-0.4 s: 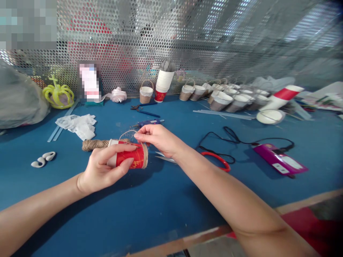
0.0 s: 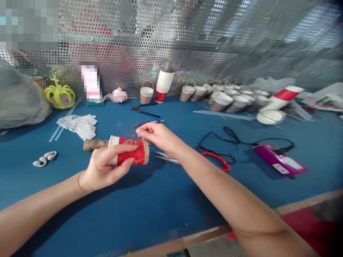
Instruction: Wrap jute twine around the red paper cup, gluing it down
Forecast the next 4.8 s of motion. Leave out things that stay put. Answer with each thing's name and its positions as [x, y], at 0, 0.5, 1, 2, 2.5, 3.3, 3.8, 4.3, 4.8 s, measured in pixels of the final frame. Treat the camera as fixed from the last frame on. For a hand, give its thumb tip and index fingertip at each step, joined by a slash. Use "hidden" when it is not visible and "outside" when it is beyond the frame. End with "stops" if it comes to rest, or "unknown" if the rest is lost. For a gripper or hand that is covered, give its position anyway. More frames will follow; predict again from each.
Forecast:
blue hot glue gun: [148, 123] [148, 123] [148, 123] [155, 116] [174, 140] [171, 153] [171, 156] [171, 151] [172, 151]
left hand: [132, 159]/[136, 149] [134, 161]/[135, 140] [136, 160]/[141, 147] [134, 156]/[139, 149] [130, 149]/[134, 146] [130, 147]/[133, 144] [131, 148]/[133, 144] [130, 149]/[134, 145] [131, 151]/[136, 146]
right hand: [135, 131]/[140, 135] [144, 141]/[151, 146] [151, 137]/[142, 136] [161, 127]/[161, 118] [165, 152]/[173, 158] [166, 163]/[175, 166] [165, 165]/[173, 167] [166, 159]/[177, 166] [167, 160]/[177, 167]

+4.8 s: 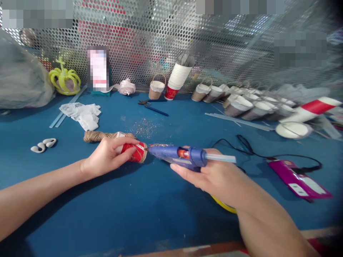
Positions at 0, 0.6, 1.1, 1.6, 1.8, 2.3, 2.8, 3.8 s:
blue hot glue gun: [181, 155] [180, 156] [180, 157] [180, 162] stops
right hand: [174, 164]/[183, 174] [173, 165]/[186, 175] [173, 166]/[186, 174] [172, 170]/[182, 176] stops

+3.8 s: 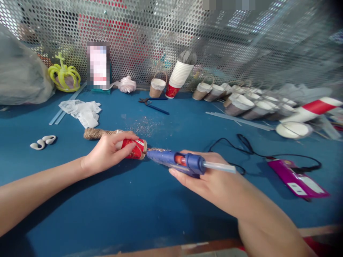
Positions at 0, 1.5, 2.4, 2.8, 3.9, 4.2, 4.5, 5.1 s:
blue hot glue gun: [180, 161] [177, 146] [183, 149] [183, 150] [181, 149] [179, 148] [185, 153] [183, 159]
left hand: [135, 144]/[137, 139] [133, 149]/[140, 142] [134, 153]/[141, 146] [135, 153]/[141, 146] [135, 153]/[142, 146] [135, 154]/[142, 147] [134, 152]/[141, 144] [134, 150]/[139, 142]
right hand: [172, 169]/[180, 174] [172, 154]/[184, 168] [177, 158]/[191, 170] [178, 158]/[190, 170] [179, 158]/[181, 165] [176, 157]/[189, 168] [179, 159]/[185, 170] [175, 167]/[187, 174]

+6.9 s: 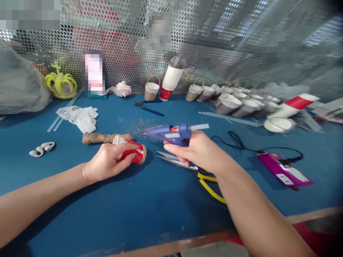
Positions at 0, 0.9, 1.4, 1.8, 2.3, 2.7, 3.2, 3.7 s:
red paper cup: [131, 151] [132, 155] [134, 158] [133, 157] stops
blue hot glue gun: [171, 134] [160, 122] stops
roll of jute twine: [106, 138] [106, 138] [107, 137] [116, 131] stops
left hand: [133, 154]/[138, 148] [135, 166]/[142, 163] [134, 162]/[143, 154] [134, 154]/[137, 145] [133, 152]/[137, 144] [132, 156]/[137, 148] [133, 159]/[140, 153] [133, 161]/[140, 156]
right hand: [165, 147]/[170, 149] [128, 141]/[130, 146] [136, 138]/[136, 140] [146, 130]/[144, 126] [146, 129]/[145, 125] [145, 132]/[144, 129] [143, 137]/[142, 134] [141, 142]/[138, 139]

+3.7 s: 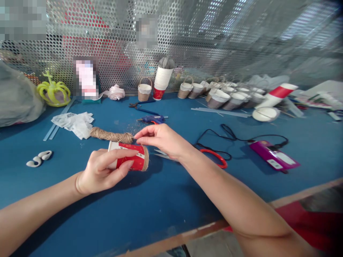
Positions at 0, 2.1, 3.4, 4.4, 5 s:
red paper cup: [129, 156] [135, 161] [131, 151] [127, 147] [128, 147]
blue hot glue gun: [154, 121] [154, 121] [171, 122] [170, 150] [169, 154]
left hand: [131, 161]/[137, 155] [135, 166]/[142, 154] [131, 159]/[137, 148] [128, 152]/[133, 142] [128, 152]/[132, 141]

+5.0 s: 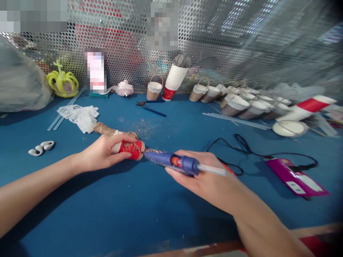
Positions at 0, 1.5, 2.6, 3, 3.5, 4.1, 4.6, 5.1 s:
blue hot glue gun: [175, 161] [176, 150] [177, 160] [178, 158] [175, 148] [175, 148] [177, 157] [178, 155]
left hand: [129, 153]/[136, 141] [129, 159]/[138, 148] stops
right hand: [169, 166]/[182, 172] [173, 158]/[175, 166] [170, 170]/[180, 174] [172, 167]/[183, 174] [171, 157]/[178, 166] [170, 156]/[185, 165] [172, 167]/[184, 174] [173, 164]/[185, 173]

